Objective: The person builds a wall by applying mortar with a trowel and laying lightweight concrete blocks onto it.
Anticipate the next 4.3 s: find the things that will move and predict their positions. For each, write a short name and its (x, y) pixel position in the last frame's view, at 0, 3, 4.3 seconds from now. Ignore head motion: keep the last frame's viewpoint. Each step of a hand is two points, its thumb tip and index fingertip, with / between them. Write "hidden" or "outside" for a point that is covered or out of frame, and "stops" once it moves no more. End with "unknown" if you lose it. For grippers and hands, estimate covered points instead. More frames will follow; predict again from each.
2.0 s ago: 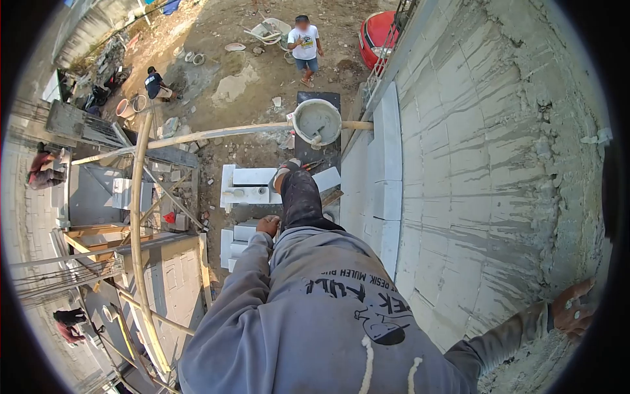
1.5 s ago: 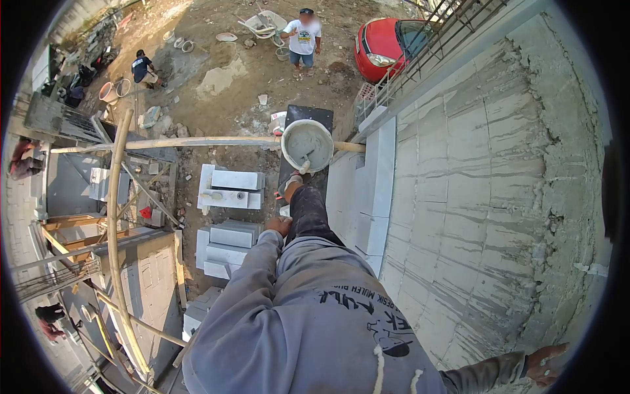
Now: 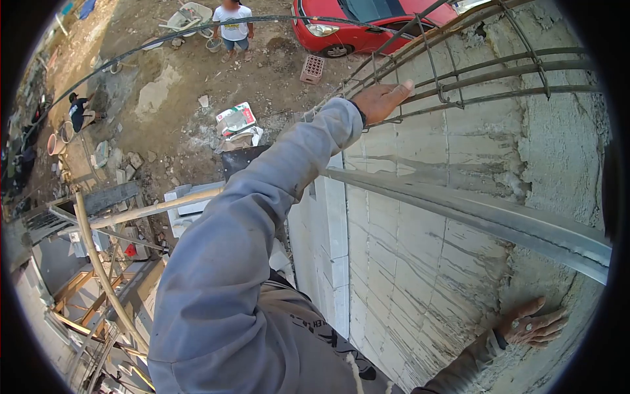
left hand: (409, 87)/(401, 91) (254, 226)/(251, 224) (253, 228)/(250, 227)

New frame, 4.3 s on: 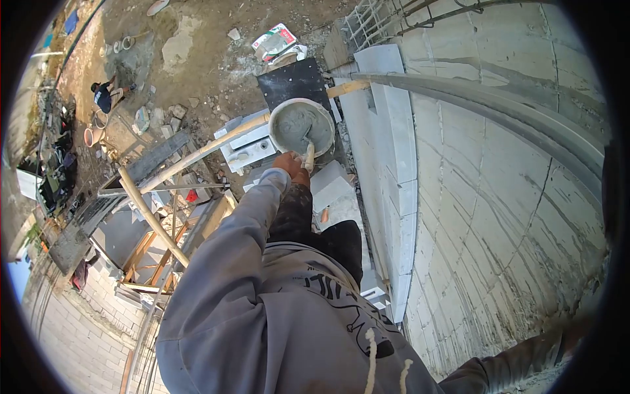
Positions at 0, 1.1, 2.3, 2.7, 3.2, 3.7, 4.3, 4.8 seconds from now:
round mortar bucket with trowel: (301, 128) (305, 128) (379, 240) (382, 253) (377, 256) (362, 243) stops
rusty machete with wooden handle: hidden hidden hidden (360, 209) (360, 209) (360, 209) (344, 193) (346, 210)
left hand: (300, 158)/(297, 157) (320, 144)/(309, 143) (395, 278)/(387, 257) (378, 285)/(390, 278) (378, 290)/(375, 274) (360, 219)/(354, 217) (351, 212)/(346, 208) (353, 204)/(350, 202)

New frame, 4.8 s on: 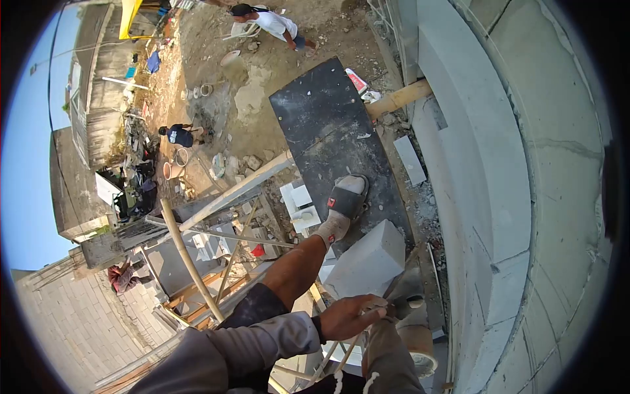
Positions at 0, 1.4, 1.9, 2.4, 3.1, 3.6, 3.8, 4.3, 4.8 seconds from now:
rusty machete with wooden handle: (402, 302) (255, 204) (90, 38) outside outside (236, 12) (272, 11) (305, 7) outside
left hand: (381, 311)/(381, 303) (151, 168)/(168, 170) (155, 64)/(177, 67) unknown
right hand: (375, 305)/(379, 307) (408, 282)/(420, 291) (267, 148)/(295, 165) (272, 87)/(290, 95) (272, 24)/(300, 16) (272, 68)/(284, 72) (293, 63)/(303, 66) (314, 44)/(323, 54) (307, 26)/(318, 30)

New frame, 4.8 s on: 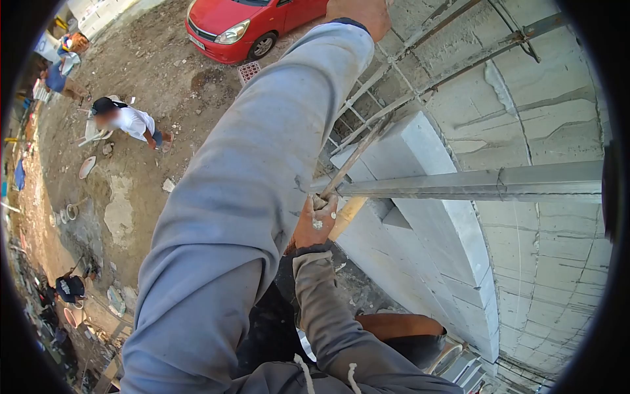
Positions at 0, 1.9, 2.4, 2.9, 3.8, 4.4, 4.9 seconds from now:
rusty machete with wooden handle: (345, 169) hidden hidden hidden (374, 187) (372, 175) (386, 173)

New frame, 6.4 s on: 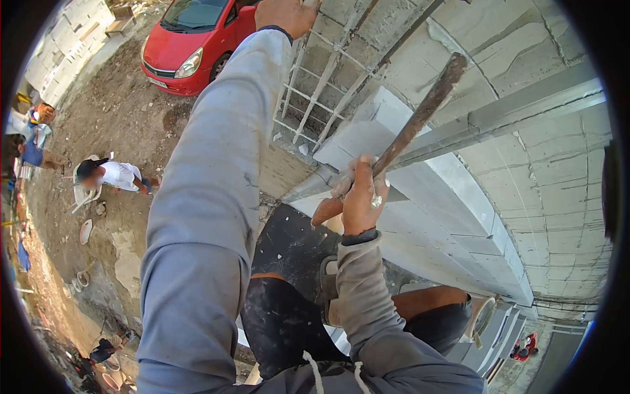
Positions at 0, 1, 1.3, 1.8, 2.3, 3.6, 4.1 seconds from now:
rusty machete with wooden handle: (396, 148) (387, 140) (357, 146) (354, 152) (351, 154) (403, 136) (388, 139)
right hand: (353, 161)/(345, 171) (356, 153)/(345, 162) (335, 155)/(330, 165) (333, 163)/(328, 171) (332, 163)/(327, 174) (352, 149)/(336, 161) (353, 156)/(339, 169)

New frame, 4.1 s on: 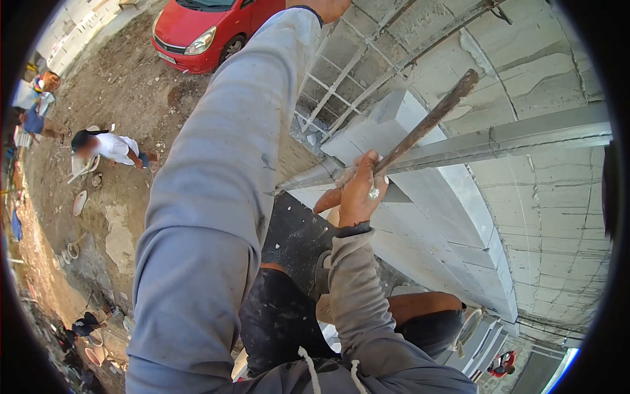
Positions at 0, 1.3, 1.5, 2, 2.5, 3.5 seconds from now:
rusty machete with wooden handle: (408, 141) (363, 149) (396, 146) (373, 147) (384, 152) (336, 169)
right hand: (371, 153)/(354, 165) (347, 156)/(337, 168) (371, 153)/(354, 166) (352, 155)/(339, 165) (350, 166)/(336, 175) (323, 189)/(316, 199)

